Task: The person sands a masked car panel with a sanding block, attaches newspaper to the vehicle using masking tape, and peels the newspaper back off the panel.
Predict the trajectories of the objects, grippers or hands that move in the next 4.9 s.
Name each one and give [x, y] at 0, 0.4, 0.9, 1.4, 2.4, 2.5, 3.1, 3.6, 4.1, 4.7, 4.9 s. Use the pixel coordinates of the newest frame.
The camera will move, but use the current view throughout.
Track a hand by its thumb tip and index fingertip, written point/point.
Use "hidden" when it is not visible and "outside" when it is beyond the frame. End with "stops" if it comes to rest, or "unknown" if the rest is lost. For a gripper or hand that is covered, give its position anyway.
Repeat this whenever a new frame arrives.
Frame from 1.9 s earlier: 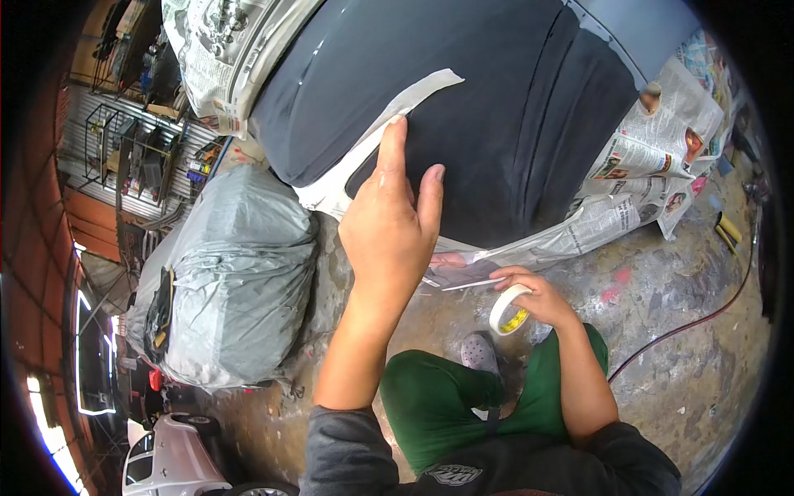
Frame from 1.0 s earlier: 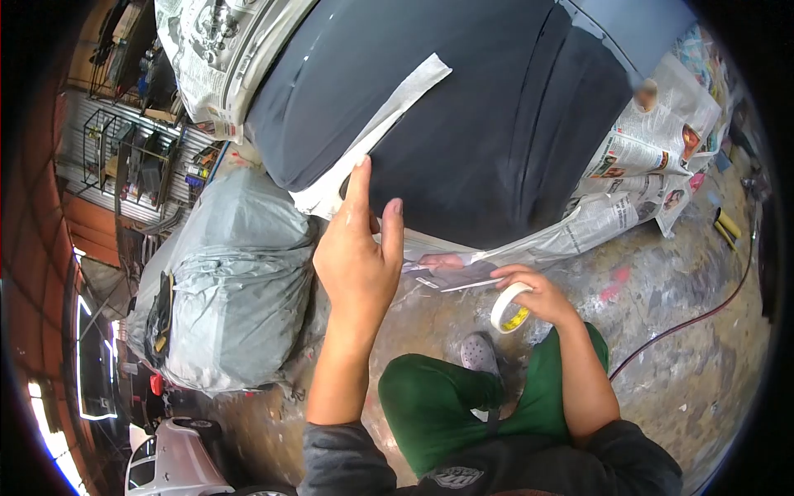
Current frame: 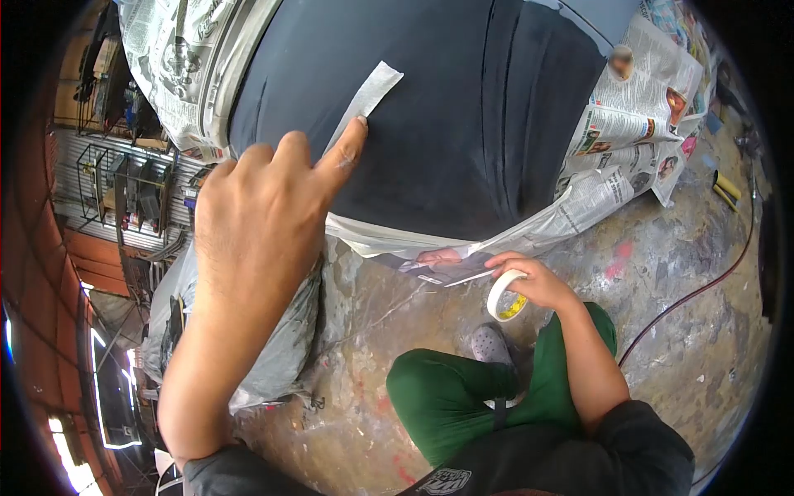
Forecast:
roll of white masking tape with yellow core: [507, 295] [505, 297] [486, 336] [502, 416] [208, 365] [213, 363] [178, 238] [191, 90] [225, 83] stops
left hand: [300, 176]/[352, 125] [303, 202]/[390, 151] [444, 390]/[451, 372] [445, 419]/[442, 400] [195, 373]/[208, 354] [203, 369]/[213, 353] [167, 252]/[174, 246] [185, 102]/[186, 96] [223, 36]/[225, 29] unknown
right hand: [508, 287]/[496, 280] [506, 289]/[496, 282] [478, 321]/[465, 317] [509, 412]/[498, 431] [240, 378]/[284, 392] [293, 363]/[336, 369] [381, 386]/[392, 377] [340, 350]/[346, 361] [252, 336]/[257, 344] [216, 308]/[218, 311] [209, 305]/[212, 310]

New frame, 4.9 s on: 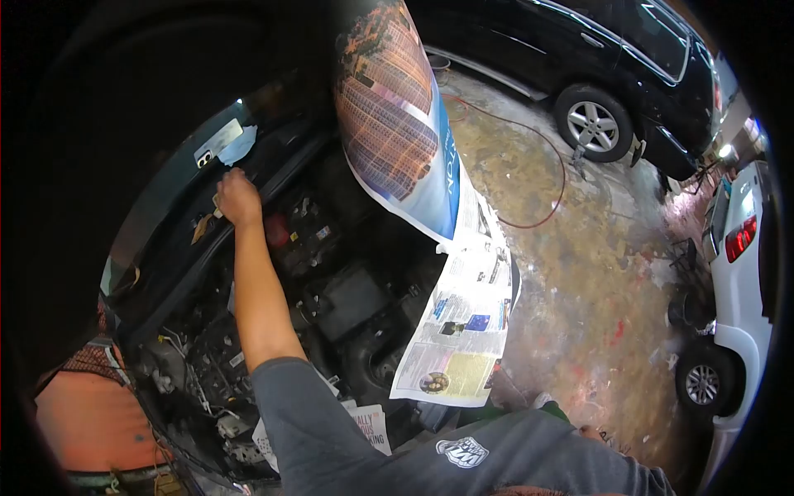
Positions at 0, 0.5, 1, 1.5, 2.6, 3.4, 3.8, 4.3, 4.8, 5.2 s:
large dark metal scraper blade: hidden [421, 293] [646, 276] [658, 298] [531, 224] [526, 224] [517, 225] stops
left hand: [241, 173]/[238, 173] [433, 346]/[426, 348] [635, 313]/[631, 310] [650, 299]/[645, 291] [511, 215]/[510, 213] [518, 227]/[513, 223] [513, 232]/[502, 223] [494, 215]/[495, 217] stops
right hand: [576, 432]/[578, 435] [574, 337]/[565, 325] [672, 293]/[665, 298] [668, 284]/[666, 284] [537, 226]/[536, 231] [533, 230]/[531, 227] [528, 230]/[521, 229] [526, 231]/[518, 228] stops

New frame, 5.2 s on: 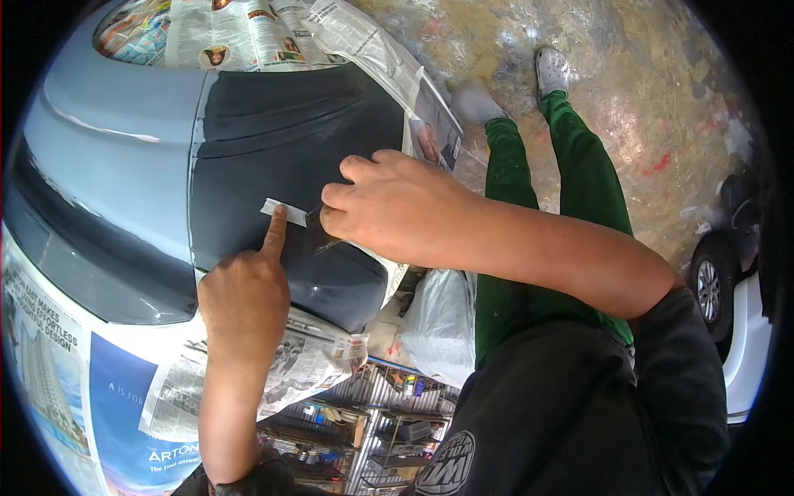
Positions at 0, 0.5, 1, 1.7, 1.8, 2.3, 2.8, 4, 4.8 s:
large dark metal scraper blade: [328, 231] [352, 208] [341, 213] [338, 212] [338, 212] [336, 215] [344, 218] [386, 245] [404, 249]
left hand: [258, 264]/[278, 212] [261, 267]/[277, 213] [258, 264]/[277, 211] [258, 262]/[277, 213] [259, 261]/[278, 212] [261, 264]/[277, 216] [265, 260]/[277, 209] [263, 258]/[280, 211] [248, 205]/[263, 178]
right hand: [358, 230]/[361, 224] [380, 222]/[377, 211] [362, 231]/[362, 208] [363, 225]/[363, 212] [363, 224]/[363, 213] [359, 228]/[361, 216] [370, 233]/[372, 221] [411, 255]/[407, 240] [425, 259]/[419, 249]

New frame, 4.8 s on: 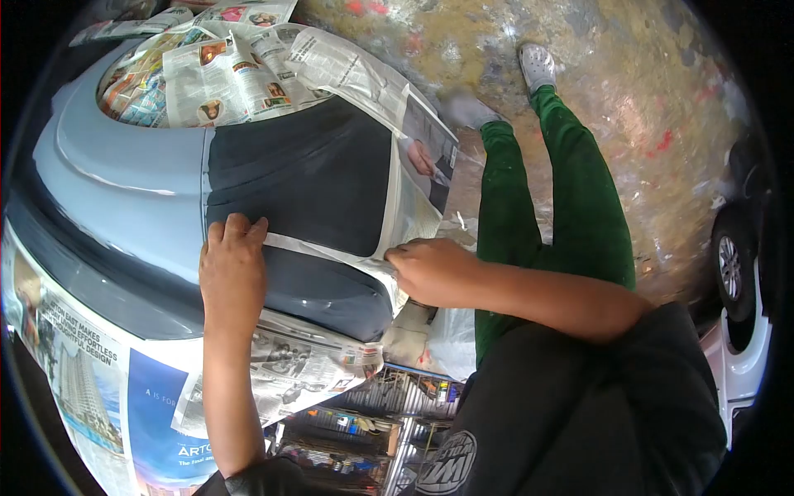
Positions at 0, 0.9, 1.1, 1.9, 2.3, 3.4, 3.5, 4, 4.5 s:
large dark metal scraper blade: [385, 264] [456, 206] [458, 205] [499, 229] [397, 273] [367, 260] [366, 259] [405, 274] [506, 213]
strip of white masking tape: [289, 243] [298, 245] [291, 240] hidden hidden hidden hidden hidden [522, 311]
left hand: [250, 241]/[259, 219] [278, 238]/[275, 240] [269, 228]/[267, 231] [468, 335]/[462, 331] [501, 325]/[498, 327] [513, 321]/[513, 325] [514, 321]/[515, 325] [522, 319]/[524, 323] [517, 323]/[506, 317]
right hand: [403, 271]/[400, 263] [474, 216]/[472, 202] [479, 212]/[479, 205] [458, 193]/[456, 189] [323, 245]/[311, 245] [309, 243]/[320, 237] [306, 242]/[320, 234] [337, 258]/[355, 250] [470, 181]/[476, 188]

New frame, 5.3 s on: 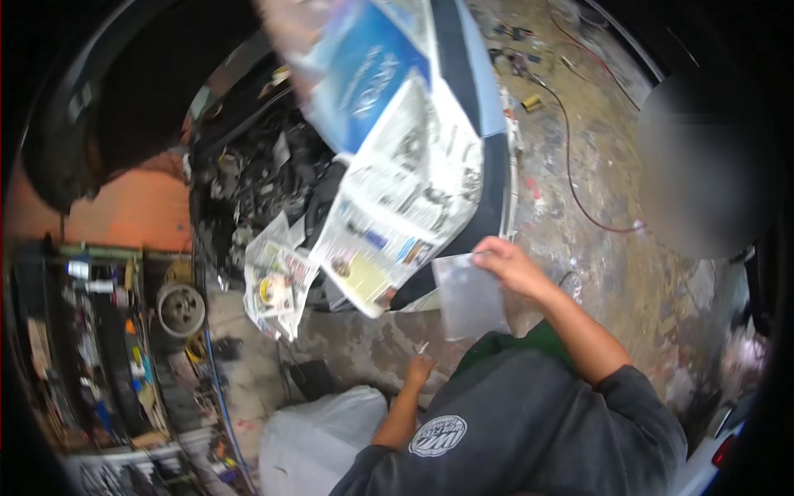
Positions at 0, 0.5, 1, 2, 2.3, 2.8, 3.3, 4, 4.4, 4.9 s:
large dark metal scraper blade: [470, 296] [349, 297] [400, 296] [278, 125] [297, 94] [325, 53] [326, 55] [326, 55] hidden hidden
small light gray metal scraper blade: [282, 149] [282, 149] [282, 149] [282, 149] [282, 149] [282, 149] [279, 151] [256, 158] [306, 65] hidden
strip of white masking tape: [423, 348] [397, 341] [354, 328] [270, 143] [276, 62] [295, 69] [288, 114] [284, 167] [301, 96] [280, 110]
left hand: [435, 358]/[428, 363] [430, 405]/[430, 399] [365, 326]/[365, 316] [274, 132]/[273, 134] [279, 62]/[276, 61] [297, 74]/[293, 68] [280, 148]/[292, 150] [268, 165]/[271, 164] [293, 83]/[297, 85] [303, 73]/[304, 75]
right hand: [475, 259]/[475, 259] [348, 300]/[348, 293] [403, 301]/[403, 292] [600, 302]/[601, 304] [595, 289]/[595, 289] [590, 318]/[590, 320] [584, 316]/[586, 315] [583, 309]/[584, 311] [567, 319]/[568, 321] [560, 360]/[561, 359]

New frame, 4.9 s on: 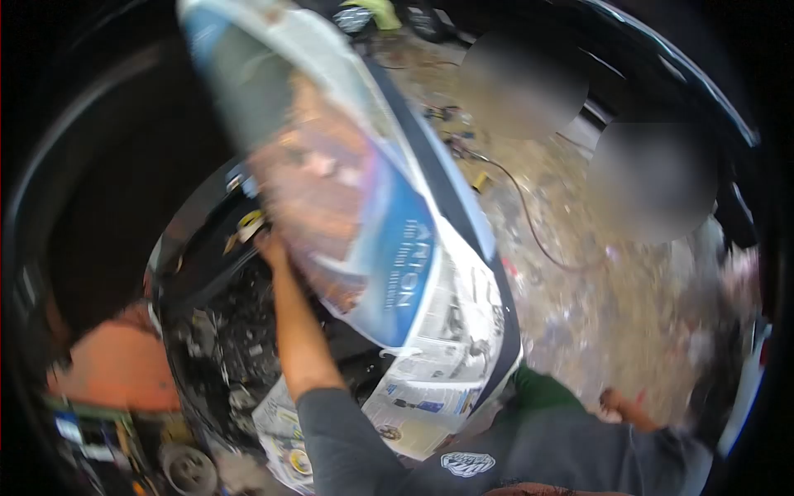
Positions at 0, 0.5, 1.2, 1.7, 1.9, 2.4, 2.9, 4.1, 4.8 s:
strip of white masking tape: [271, 285] [256, 328] [650, 395] [660, 363] [627, 347] hidden hidden hidden hidden
left hand: [275, 225]/[274, 226] [238, 331]/[236, 317] [646, 393]/[644, 389] [663, 362]/[658, 363] [625, 361]/[622, 356] [649, 294]/[640, 308] [664, 348]/[656, 360] [627, 474]/[621, 478] [570, 488]/[568, 489]
right hand: [598, 406]/[597, 404] [592, 414]/[593, 413] [658, 406]/[654, 404] [668, 435]/[665, 438] [681, 410]/[678, 412] [709, 362]/[705, 367] [712, 306]/[711, 310] [634, 354]/[633, 347] [562, 406]/[563, 398]

